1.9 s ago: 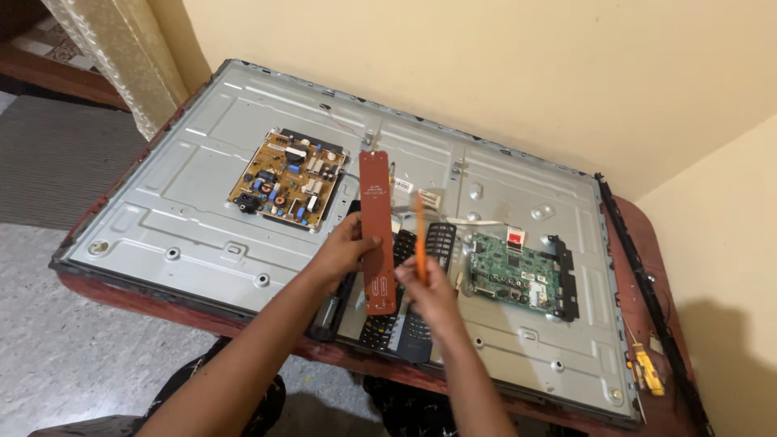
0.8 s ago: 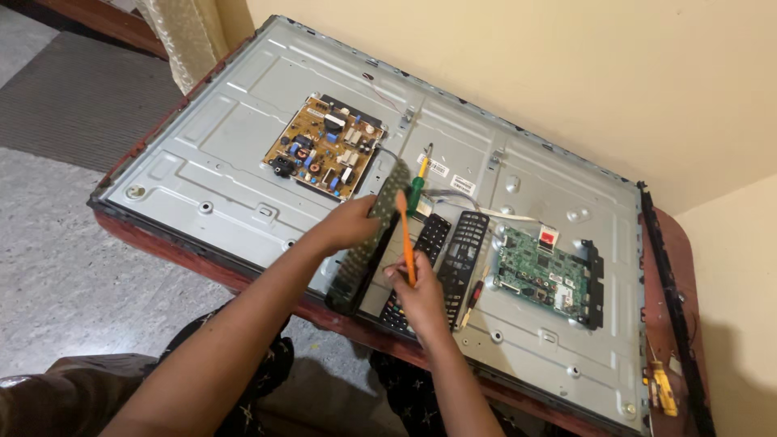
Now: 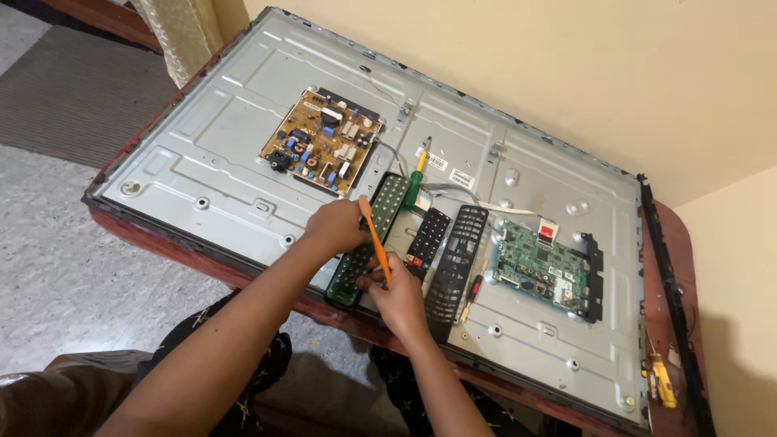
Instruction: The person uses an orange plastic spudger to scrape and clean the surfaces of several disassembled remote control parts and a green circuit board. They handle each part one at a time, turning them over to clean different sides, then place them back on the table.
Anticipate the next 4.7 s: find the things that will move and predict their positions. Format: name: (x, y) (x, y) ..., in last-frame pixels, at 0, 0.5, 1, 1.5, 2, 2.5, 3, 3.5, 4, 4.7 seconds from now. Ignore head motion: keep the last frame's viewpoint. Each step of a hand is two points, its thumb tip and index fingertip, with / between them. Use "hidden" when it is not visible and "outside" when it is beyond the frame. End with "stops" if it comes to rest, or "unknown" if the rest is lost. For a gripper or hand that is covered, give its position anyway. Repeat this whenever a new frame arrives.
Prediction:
orange plastic brush tool: (378, 244) (382, 237) (384, 243) (384, 247) (388, 246) (395, 239) (410, 238) (415, 272) (415, 274) (424, 260)
left hand: (369, 241)/(358, 222) (373, 246)/(368, 217) (380, 250)/(363, 220) (368, 256)/(366, 217) (365, 248)/(361, 220) (371, 263)/(371, 208) (366, 268)/(382, 219) (372, 272)/(376, 217) (361, 277)/(376, 215) (381, 268)/(373, 208)
right hand: (361, 282)/(373, 268) (376, 268)/(373, 257) (378, 271)/(378, 260) (366, 275)/(384, 264) (377, 275)/(392, 245) (395, 269)/(403, 242) (420, 263)/(419, 237) (436, 294)/(418, 273) (438, 290)/(418, 271) (446, 288)/(431, 263)

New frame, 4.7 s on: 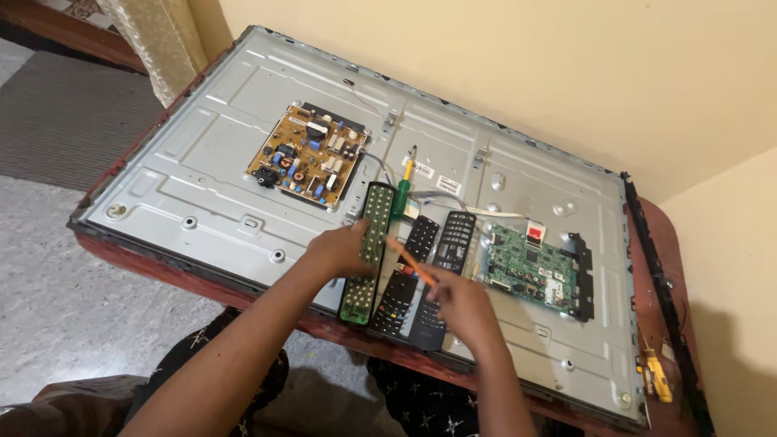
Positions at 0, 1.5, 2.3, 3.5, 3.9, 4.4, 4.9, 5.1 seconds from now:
orange plastic brush tool: (416, 266) (415, 271) (411, 266) (452, 271) (424, 272) (471, 268) (462, 264) (468, 279)
left hand: (375, 277)/(364, 218) (351, 276)/(368, 235) stops
right hand: (440, 292)/(424, 268) (433, 290)/(424, 276) (440, 282)/(429, 270) (475, 290)/(468, 279) (448, 291)/(438, 274) (483, 293)/(479, 272) (467, 295)/(466, 264) (475, 314)/(473, 280)

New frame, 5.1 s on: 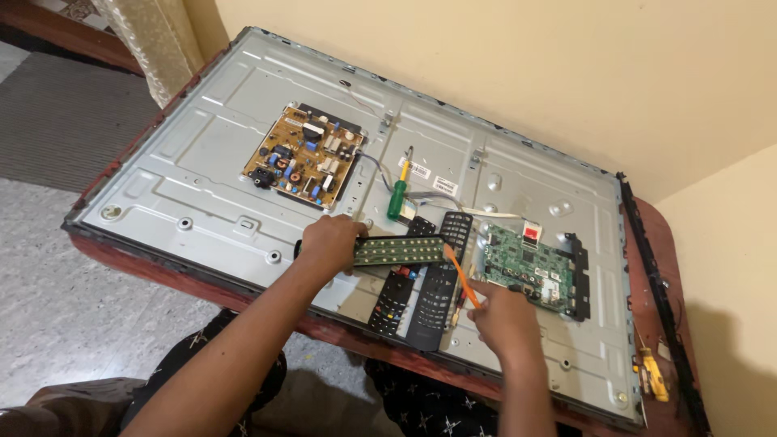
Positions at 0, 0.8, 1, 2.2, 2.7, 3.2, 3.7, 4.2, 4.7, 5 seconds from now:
orange plastic brush tool: (464, 280) (425, 275) (448, 277) (411, 285) (437, 274) (349, 266) (338, 263) (398, 262) (367, 275) (337, 266)
left hand: (344, 273)/(362, 237) (345, 267)/(369, 244) (347, 268)/(370, 245) (348, 270)/(363, 235) (339, 268)/(361, 235) (297, 271)/(307, 233) stops
right hand: (470, 316)/(469, 282) (438, 308)/(433, 279) (453, 306)/(449, 275) (427, 314)/(417, 287) (449, 305)/(445, 271) (374, 285)/(364, 276) (371, 293)/(354, 270) (424, 287)/(408, 267) (389, 292)/(375, 274) (353, 288)/(344, 267)

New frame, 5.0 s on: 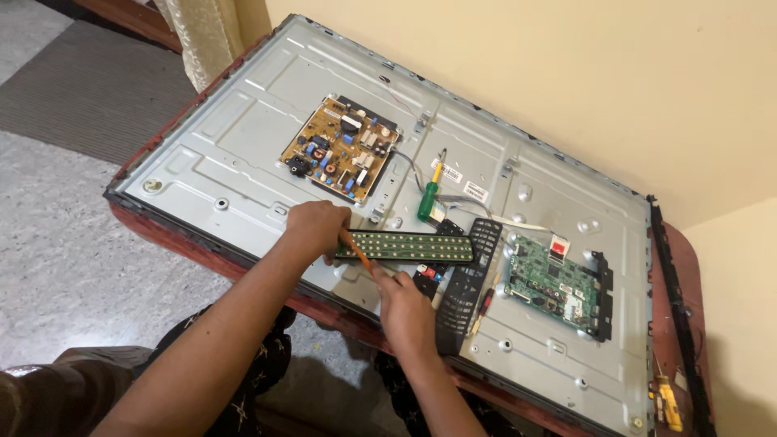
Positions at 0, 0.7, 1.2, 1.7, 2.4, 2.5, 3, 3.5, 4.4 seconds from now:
orange plastic brush tool: (367, 262) (410, 275) (392, 274) (399, 265) (405, 277) (416, 280) (429, 278) (474, 273) (508, 246)
long green remote circuit board: (393, 245) (395, 246) (397, 245) (396, 246) (397, 247) (397, 248) (397, 247) (411, 253) (394, 241)
black remote back shell: (393, 259) (395, 258) (396, 259) (396, 260) (397, 261) (396, 261) (396, 260) (409, 266) (394, 242)
left hand: (327, 265)/(341, 230) (326, 267)/(342, 230) (325, 265)/(341, 229) (325, 266)/(341, 230) (325, 267)/(341, 230) (325, 267)/(340, 231) (327, 268)/(341, 232) (381, 260)/(390, 237) (402, 256)/(373, 225)
right hand: (381, 285)/(373, 264) (434, 291)/(420, 278) (413, 291)/(402, 270) (412, 291)/(407, 272) (421, 303)/(414, 279) (434, 307)/(426, 286) (447, 304)/(439, 284) (484, 301)/(482, 279) (497, 272)/(512, 259)

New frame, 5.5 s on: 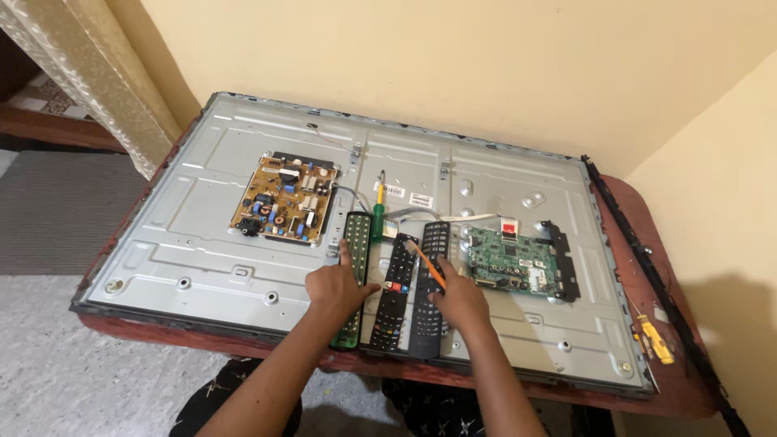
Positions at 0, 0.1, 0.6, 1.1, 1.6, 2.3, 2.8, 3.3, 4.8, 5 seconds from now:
orange plastic brush tool: (432, 268) (434, 266) (417, 250) (434, 264) (424, 276) (421, 281) stops
long green remote circuit board: (352, 278) (352, 278) (345, 253) stops
black remote back shell: (352, 279) (352, 279) (343, 253) stops
black perforated remote faceplate: (430, 289) (432, 286) (409, 269) (363, 241) (370, 250) (357, 248) (357, 249) (390, 283) (373, 253) (374, 261)
black rubber remote keypad: (396, 291) (396, 291) (396, 291) (396, 291) (396, 291) (391, 292) (394, 291) (442, 257) (417, 293) (418, 300)
left hand: (380, 290)/(339, 238) (379, 285)/(340, 239) (411, 256)/(409, 250) (365, 238)/(369, 227) (361, 230)/(370, 230) (347, 220)/(353, 217) (351, 221)/(356, 219) (398, 247)/(409, 258) (352, 215)/(384, 220) (363, 218)/(392, 232)
right hand: (430, 299)/(441, 255) (430, 290)/(444, 248) (405, 285)/(414, 247) (448, 284)/(441, 264) (423, 312)/(422, 293) (385, 355)/(377, 313) (395, 324)/(396, 298) (464, 263)/(456, 252) (423, 277)/(435, 251) (419, 289)/(435, 253)

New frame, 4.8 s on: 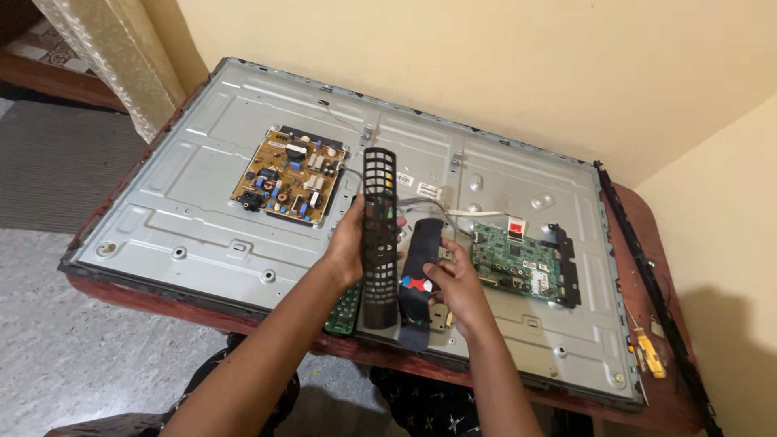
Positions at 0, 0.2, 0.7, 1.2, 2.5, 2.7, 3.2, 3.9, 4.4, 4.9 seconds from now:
orange plastic brush tool: (428, 270) (428, 270) (428, 271) (445, 241) (436, 219) (406, 229) (415, 221) (406, 228) (446, 213) (411, 220)
black perforated remote faceplate: (380, 238) (381, 246) (375, 243) (389, 263) (388, 267) (379, 259) (389, 259) (381, 250) (401, 270) (377, 251)
black rubber remote keypad: (420, 282) (420, 289) (389, 286) hidden hidden hidden hidden hidden hidden hidden
left hand: (360, 197)/(393, 205) (371, 202)/(399, 218) (370, 201)/(392, 216) (381, 212)/(410, 234) (381, 215)/(412, 236) (365, 208)/(398, 231) (377, 208)/(408, 229) (358, 201)/(396, 221) (392, 221)/(421, 239) (360, 202)/(397, 228)
right hand: (428, 266)/(441, 241) (423, 278)/(441, 243) (426, 291)/(437, 264) (437, 269)/(458, 228) (443, 254)/(440, 220) (422, 264)/(412, 233) (424, 261)/(418, 228) (416, 262)/(406, 234) (448, 251)/(448, 216) (418, 260)/(417, 228)

